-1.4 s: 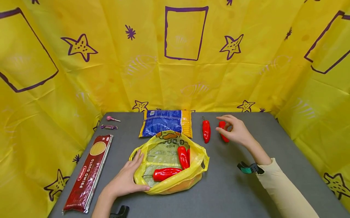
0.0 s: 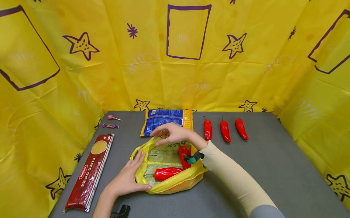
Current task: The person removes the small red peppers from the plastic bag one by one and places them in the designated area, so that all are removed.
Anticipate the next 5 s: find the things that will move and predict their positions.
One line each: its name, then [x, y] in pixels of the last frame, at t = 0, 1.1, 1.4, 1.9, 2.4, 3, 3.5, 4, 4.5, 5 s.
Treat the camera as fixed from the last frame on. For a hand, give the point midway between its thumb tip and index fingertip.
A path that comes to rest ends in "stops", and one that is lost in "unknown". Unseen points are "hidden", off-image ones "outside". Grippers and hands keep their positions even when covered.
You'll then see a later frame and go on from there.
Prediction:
red pepper: [167, 174] [167, 174] [167, 174] [166, 171] [165, 172] [165, 171] [168, 165] [172, 157] [182, 151] [198, 142]
right hand: [151, 142] [156, 174] [158, 176] [155, 171] [152, 175] [152, 174] [154, 166] [158, 151] [173, 143] [193, 134]

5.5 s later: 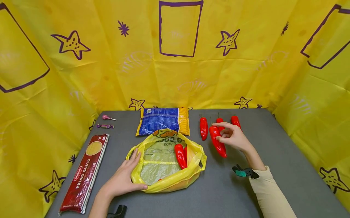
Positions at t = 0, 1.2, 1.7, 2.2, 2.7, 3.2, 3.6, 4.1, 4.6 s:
red pepper: [218, 142] [253, 128] stops
right hand: [214, 133] [252, 120] [252, 120] [252, 119] [251, 119] [241, 117] [215, 121] [187, 123] [168, 140]

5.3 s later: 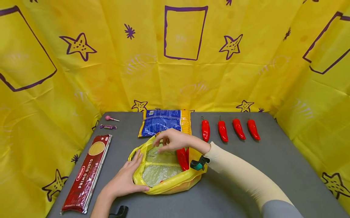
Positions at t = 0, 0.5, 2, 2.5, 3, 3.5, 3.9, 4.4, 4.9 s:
red pepper: hidden [163, 182] [169, 181] [170, 178] [171, 174] [171, 168] [171, 162] [181, 152] [206, 151]
right hand: [153, 151] [152, 170] [160, 186] [158, 184] [158, 179] [158, 169] [158, 158] [172, 143] [201, 140]

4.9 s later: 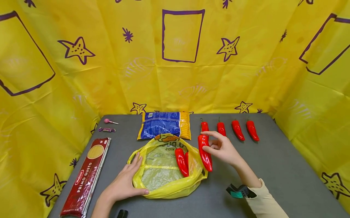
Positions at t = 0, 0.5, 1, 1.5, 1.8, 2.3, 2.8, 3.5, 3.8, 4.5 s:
red pepper: [205, 153] [219, 158] [215, 158] [215, 155] stops
right hand: [200, 142] [214, 148] [212, 149] [213, 146] [213, 146] [214, 145] [217, 139] [195, 128] [182, 130] [163, 148]

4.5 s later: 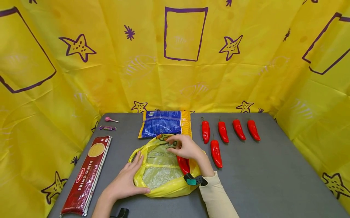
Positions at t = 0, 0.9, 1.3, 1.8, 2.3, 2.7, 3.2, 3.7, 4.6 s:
red pepper: [183, 163] [179, 161] [178, 160] [178, 159] [179, 158] [176, 159] [173, 154] [174, 152] [229, 150]
right hand: [164, 147] [169, 151] [168, 154] [169, 154] [169, 152] [166, 151] [164, 143] [167, 141] [224, 139]

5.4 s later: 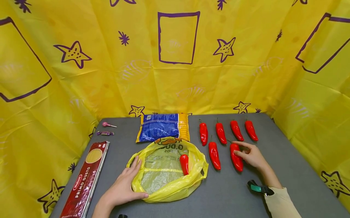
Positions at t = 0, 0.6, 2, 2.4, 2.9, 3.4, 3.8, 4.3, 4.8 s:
right hand: [233, 148] [235, 146] [238, 142] [222, 133] [188, 129] [169, 141] [169, 151] [175, 157] [171, 163]

